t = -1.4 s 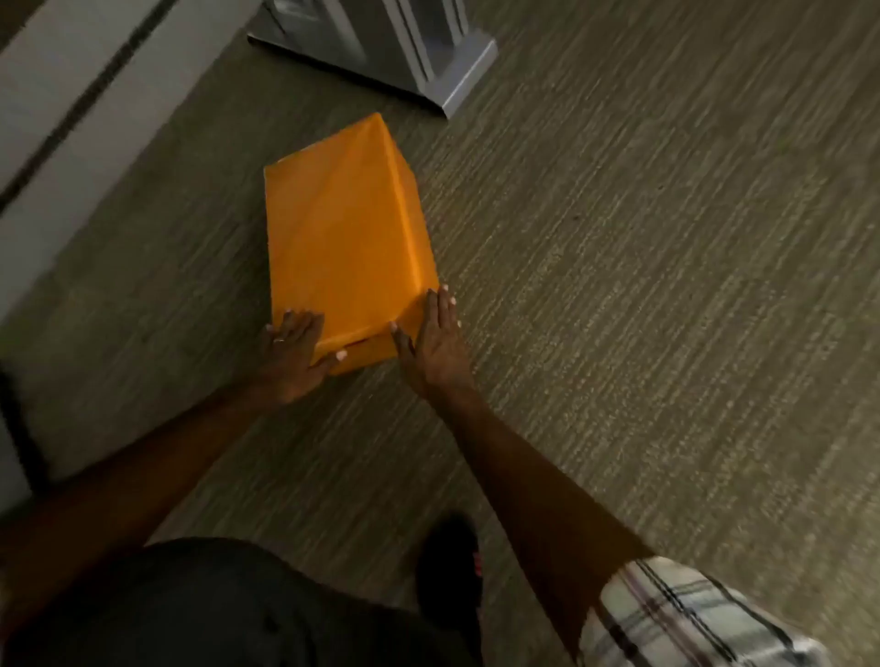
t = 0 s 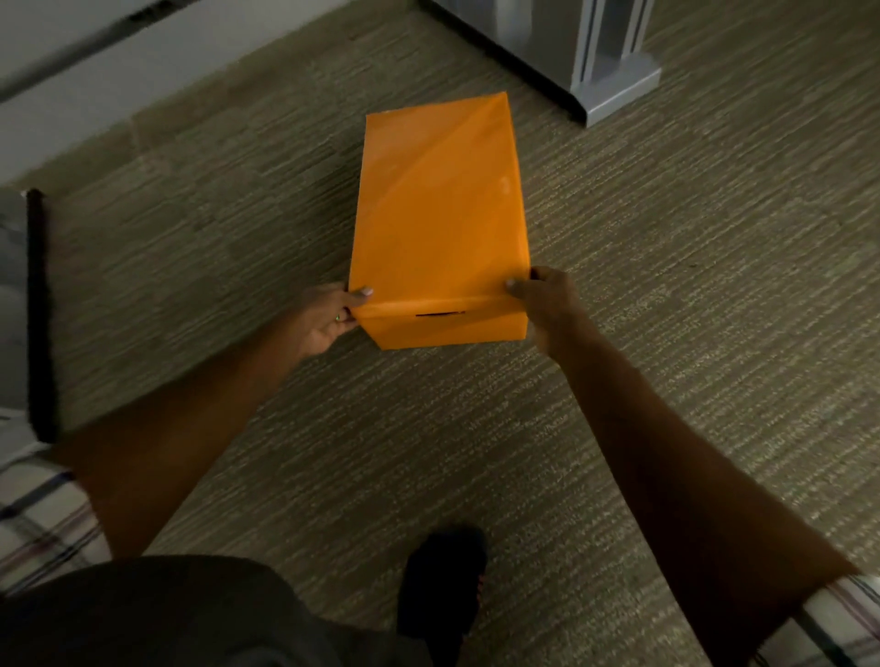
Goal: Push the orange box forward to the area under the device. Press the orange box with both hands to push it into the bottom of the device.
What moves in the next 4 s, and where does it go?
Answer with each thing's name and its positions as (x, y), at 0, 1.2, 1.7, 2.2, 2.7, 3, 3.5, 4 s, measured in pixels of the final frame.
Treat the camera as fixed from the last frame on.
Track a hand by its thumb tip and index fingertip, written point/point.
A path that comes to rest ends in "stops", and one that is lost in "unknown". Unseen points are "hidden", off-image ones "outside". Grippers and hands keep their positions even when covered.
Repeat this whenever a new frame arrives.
orange box: (440, 220) (111, 410) (102, 418) (94, 417) (0, 391) (24, 402) (19, 392) (8, 361)
left hand: (374, 294)/(365, 288) (79, 540)/(83, 524) (78, 546)/(78, 540) (66, 541)/(74, 526) outside (51, 507)/(7, 468) (46, 478)/(8, 446) (41, 436)/(10, 409)
right hand: (507, 285)/(512, 280) (225, 425)/(237, 415) (210, 435)/(229, 410) (181, 436)/(195, 419) (105, 434)/(124, 423) (116, 452)/(121, 402) (121, 474)/(91, 413) (113, 446)/(80, 380)

